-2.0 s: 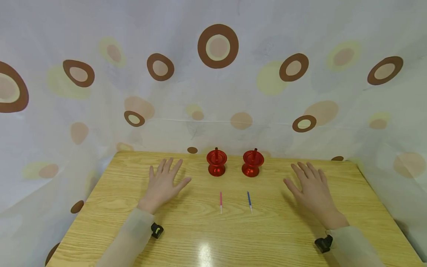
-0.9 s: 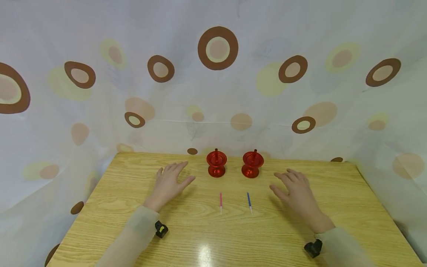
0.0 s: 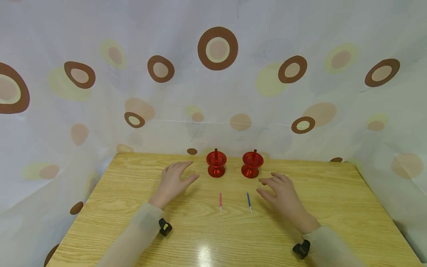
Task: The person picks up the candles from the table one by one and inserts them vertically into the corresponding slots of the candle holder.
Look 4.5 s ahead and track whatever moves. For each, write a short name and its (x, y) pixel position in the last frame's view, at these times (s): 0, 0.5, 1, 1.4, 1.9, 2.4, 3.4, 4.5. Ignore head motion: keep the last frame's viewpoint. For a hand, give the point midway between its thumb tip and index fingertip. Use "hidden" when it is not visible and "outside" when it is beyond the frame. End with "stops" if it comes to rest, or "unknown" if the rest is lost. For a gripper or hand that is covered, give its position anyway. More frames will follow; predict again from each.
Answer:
left hand: (202, 167) (205, 166) (209, 163) (211, 162) (213, 162) (214, 159) (217, 157) (220, 158)
right hand: (262, 184) (255, 187) (252, 187) (248, 188) (245, 190) (241, 191) (234, 193) (229, 197)

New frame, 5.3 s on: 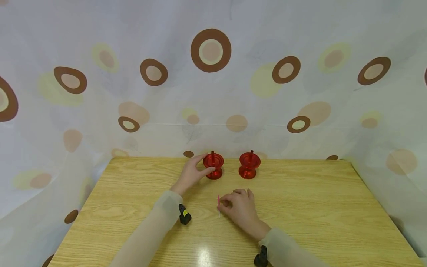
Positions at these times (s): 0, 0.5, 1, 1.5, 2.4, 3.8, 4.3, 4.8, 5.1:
pink candle: (218, 205) (218, 205) (216, 205) (218, 204) (219, 201) (224, 169) (220, 160) (218, 150) (216, 146)
right hand: (224, 202) (223, 204) (221, 204) (223, 203) (228, 202) (228, 166) (223, 159) (221, 150) (221, 147)

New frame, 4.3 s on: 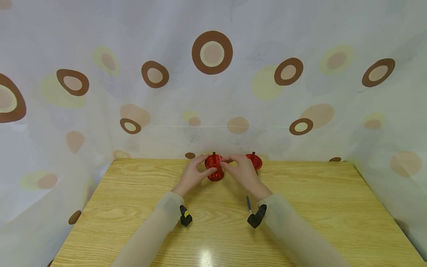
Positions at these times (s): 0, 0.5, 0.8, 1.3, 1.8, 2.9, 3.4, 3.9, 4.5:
pink candle: (222, 162) (219, 152) (218, 149) (216, 146) (215, 144) (214, 145) (214, 147) stops
right hand: (225, 161) (222, 152) (222, 149) (220, 147) (219, 145) (218, 146) stops

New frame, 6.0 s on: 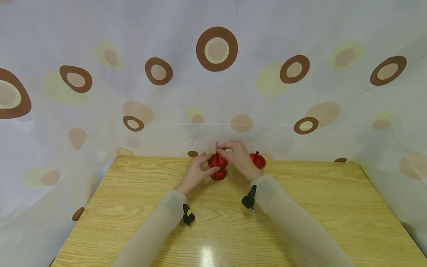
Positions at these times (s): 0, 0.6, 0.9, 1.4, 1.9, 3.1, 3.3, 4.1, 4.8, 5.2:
left hand: (221, 159) (221, 159) (219, 159) (216, 161) (212, 163) (220, 178) (221, 180) (221, 187) (219, 189) (224, 194)
right hand: (221, 150) (224, 149) (227, 150) (232, 157) (238, 163) (256, 180) (260, 182) (273, 187) (274, 189) (277, 186)

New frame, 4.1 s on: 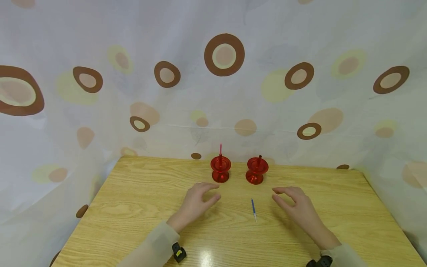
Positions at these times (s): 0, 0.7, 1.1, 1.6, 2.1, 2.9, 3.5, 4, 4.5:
left hand: (224, 189) (221, 191) (227, 196) (237, 201) (249, 206) (256, 206) (259, 209) (257, 207) (252, 205)
right hand: (275, 190) (276, 192) (279, 189) (282, 179) (278, 169) (268, 161) stops

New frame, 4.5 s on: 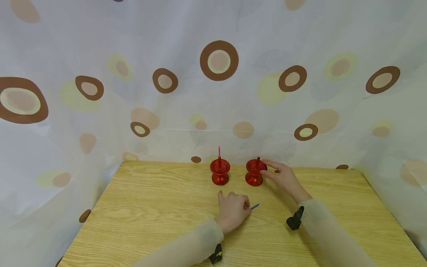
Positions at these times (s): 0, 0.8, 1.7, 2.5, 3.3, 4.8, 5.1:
blue candle: (252, 208) (246, 202) (248, 193) (251, 179) (253, 172) (256, 163) (256, 159)
left hand: (252, 206) (248, 202) (252, 193) (256, 180) (258, 170) (261, 161) (262, 158)

